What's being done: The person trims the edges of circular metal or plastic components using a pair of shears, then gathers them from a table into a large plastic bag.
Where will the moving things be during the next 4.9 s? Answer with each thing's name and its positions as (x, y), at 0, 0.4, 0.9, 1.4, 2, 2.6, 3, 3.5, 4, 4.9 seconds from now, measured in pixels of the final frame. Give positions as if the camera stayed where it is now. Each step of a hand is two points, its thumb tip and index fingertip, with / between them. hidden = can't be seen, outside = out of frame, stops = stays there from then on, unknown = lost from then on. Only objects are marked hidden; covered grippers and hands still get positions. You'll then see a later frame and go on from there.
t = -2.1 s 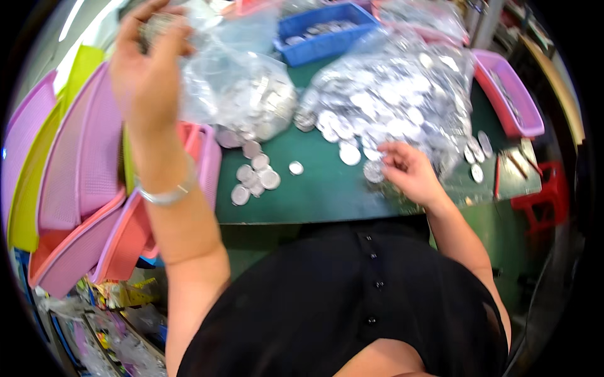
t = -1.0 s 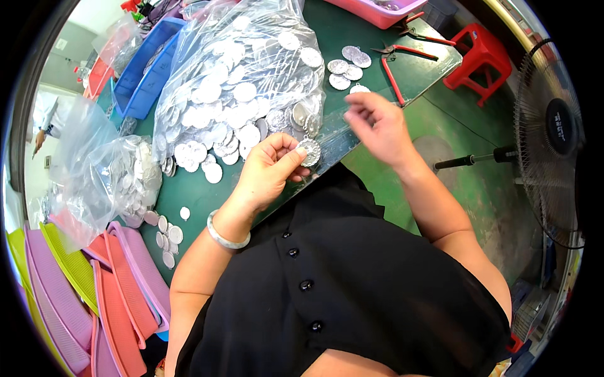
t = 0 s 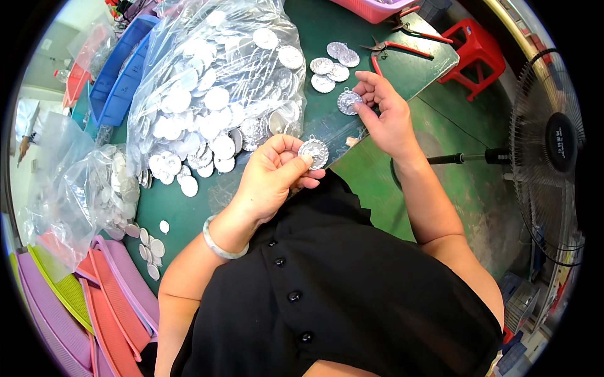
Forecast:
silver medallion with loop: (313, 154) (318, 153) (322, 148) (323, 149) (308, 151) (286, 151) (281, 153) (278, 157) (270, 149) (274, 150)
red-handled pliers: (385, 53) (385, 53) (385, 53) (385, 53) (385, 53) (388, 66) (359, 143) (325, 161) (316, 162) (312, 166)
left hand: (307, 155)/(307, 150) (310, 156)/(316, 141) (310, 152)/(317, 136) (312, 152)/(318, 137) (307, 147)/(314, 142) (285, 145)/(296, 136) (283, 148)/(291, 136) (271, 150)/(288, 138) (278, 150)/(284, 128) (278, 148)/(274, 137)
right hand: (357, 105)/(358, 78) (365, 100)/(363, 78) (366, 110)/(360, 96) (339, 144)/(329, 122) (380, 72)/(397, 36) (403, 79)/(394, 55) (375, 161)/(356, 120) (348, 167)/(326, 133) (331, 175)/(315, 145) (330, 172)/(314, 145)

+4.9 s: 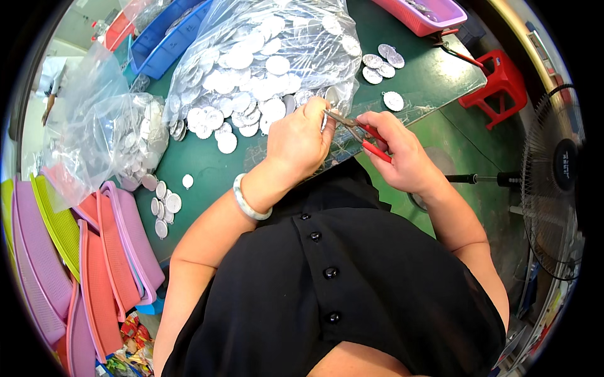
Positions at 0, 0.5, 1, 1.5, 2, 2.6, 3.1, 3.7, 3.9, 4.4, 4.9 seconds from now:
silver medallion with loop: (324, 121) (322, 117) (322, 113) (325, 111) (323, 111) (318, 107) (321, 109) (335, 111) (342, 112) stops
red-handled pliers: (363, 135) (358, 131) (356, 128) (362, 130) (359, 127) (358, 121) (361, 122) (384, 116) (379, 106) (378, 104) (419, 96)
left hand: (327, 120)/(326, 109) (327, 110)/(325, 108) (324, 112)/(326, 107) (327, 110)/(327, 104) (326, 110)/(327, 109) (328, 106)/(329, 109) (331, 108)/(333, 113) (352, 111)/(352, 97) (351, 113)/(349, 97) (347, 108)/(341, 95) (350, 105)/(346, 91)
right hand: (370, 151)/(363, 122) (372, 149)/(361, 116) (376, 140)/(362, 108) (366, 151)/(355, 120) (375, 141)/(362, 111) (373, 140)/(360, 108) (384, 135)/(369, 106) (382, 138)/(375, 104) (380, 136)/(372, 103) (377, 133)/(368, 101) (413, 115)/(414, 87)

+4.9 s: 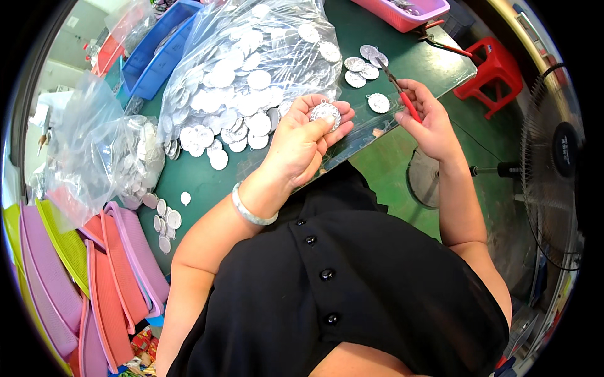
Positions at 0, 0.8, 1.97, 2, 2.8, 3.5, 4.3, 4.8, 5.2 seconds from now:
silver medallion with loop: (325, 117) (349, 126) (349, 129) (348, 129) (348, 124) hidden hidden hidden hidden
red-handled pliers: (403, 95) (423, 52) stops
silver medallion with loop: (355, 64) (355, 64) (355, 64) (355, 64) (360, 81) (364, 174) (373, 177) stops
left hand: (331, 113)/(327, 99) (353, 114)/(359, 113) (360, 129)/(365, 121) (360, 130)/(365, 121) (345, 95)/(362, 103) (367, 96)/(366, 90) (350, 133)/(365, 128) (358, 125)/(371, 122) (357, 129)/(371, 124)
right hand: (399, 115)/(398, 86) (383, 68)/(381, 45) (379, 60)/(369, 35) (379, 59)/(369, 35) (376, 71)/(367, 65) (375, 77)/(367, 71) (417, 200)/(416, 198) (394, 220)/(393, 216) (410, 197)/(410, 193)

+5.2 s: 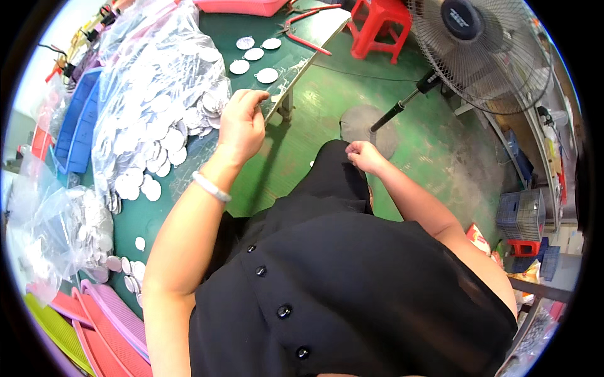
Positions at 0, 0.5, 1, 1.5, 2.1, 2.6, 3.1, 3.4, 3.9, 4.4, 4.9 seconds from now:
silver medallion with loop: (311, 163) (311, 163) (311, 163) (311, 163) (310, 178) (309, 191) hidden hidden hidden hidden (157, 177)
left hand: (255, 107)/(265, 97) (249, 125)/(262, 108) (229, 131)/(246, 109) (225, 129)/(226, 114) (228, 118)/(227, 109) (231, 118)/(232, 106) (238, 122)/(249, 114) (261, 125)/(269, 110) (267, 117)/(272, 106) (253, 107)/(259, 96) (169, 169)/(177, 159)
right hand: (349, 155)/(347, 152) (359, 166)/(358, 163) (343, 175)/(339, 174) (327, 184)/(323, 180) (313, 170)/(311, 168) (307, 207)/(307, 202) (296, 274)/(296, 275) (310, 263)/(309, 265) (318, 172)/(315, 173) (282, 166)/(280, 166) (196, 157)/(176, 163)

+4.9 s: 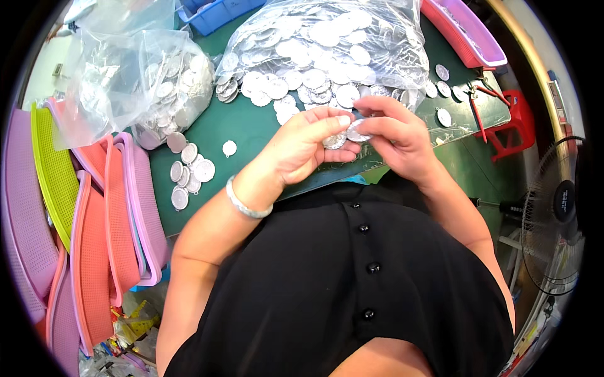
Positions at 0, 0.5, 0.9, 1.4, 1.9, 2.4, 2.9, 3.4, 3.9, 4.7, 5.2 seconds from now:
silver medallion with loop: (334, 138) (308, 118) (320, 122) (324, 121) (322, 117) (324, 101) (324, 96) (322, 94) (326, 95) hidden hidden
silver medallion with loop: (359, 130) (335, 109) (347, 105) (349, 115) (350, 109) (352, 94) (353, 90) (354, 86) (350, 95) (338, 102) (303, 122)
left hand: (346, 121)/(353, 117) (327, 117)/(321, 104) (318, 113)/(331, 101) (333, 114)/(337, 104) (303, 91)/(333, 97) (293, 75)/(335, 79) (291, 67)/(335, 70) (307, 71)/(331, 70) (342, 89)/(342, 83) (326, 93)/(345, 77) (310, 101)/(321, 100)
right hand: (372, 133)/(360, 124) (354, 112)/(346, 91) (363, 106)/(355, 86) (364, 106)/(355, 87) (369, 100)/(358, 87) (369, 93)/(365, 76) (371, 91)/(366, 73) (374, 88)/(370, 69) (367, 98)/(364, 78) (364, 112)/(362, 98) (362, 111)/(358, 90)

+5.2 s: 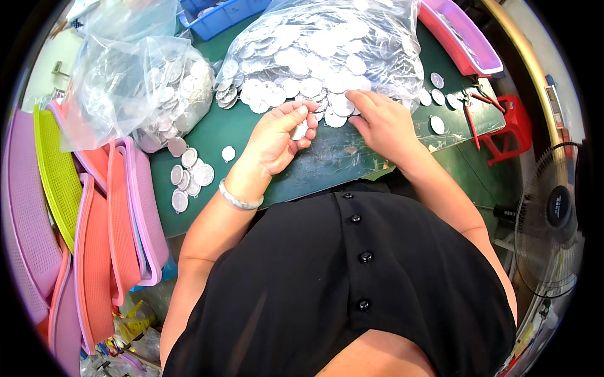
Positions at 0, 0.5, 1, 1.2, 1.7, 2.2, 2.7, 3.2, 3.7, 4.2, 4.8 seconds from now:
silver medallion with loop: (298, 129) (312, 134) (302, 130) (299, 129) (300, 132) (300, 133) (293, 130) (296, 131) (299, 138) (288, 129) (301, 137)
silver medallion with loop: (342, 106) (328, 107) (315, 108) (311, 110) (300, 121) (325, 139) (325, 139) (325, 139) (325, 139) (323, 138) (328, 126)
silver medallion with loop: hidden hidden hidden hidden (337, 81) (329, 103) (302, 112) (306, 110) (307, 123) (282, 119) (289, 121)
silver medallion with loop: hidden hidden (332, 118) (332, 118) (332, 118) (332, 118) (331, 118) (335, 113) (325, 115) (297, 105) (305, 115)
left hand: (306, 109)/(316, 107) (321, 112)/(331, 112) (312, 119)/(314, 101) (306, 116)/(311, 105) (281, 95)/(311, 98) (304, 105)/(313, 104) (294, 106)/(298, 101) (300, 107)/(301, 100) (306, 112)/(313, 102) (286, 105)/(291, 90) (312, 114)/(310, 110)
right hand: (356, 118)/(352, 98) (341, 126)/(334, 115) (342, 124)/(339, 98) (343, 115)/(340, 91) (353, 99)/(348, 88) (343, 97)/(336, 91) (347, 133)/(331, 103) (348, 108)/(341, 97) (342, 107)/(331, 101) (336, 148)/(323, 118) (338, 118)/(332, 118)

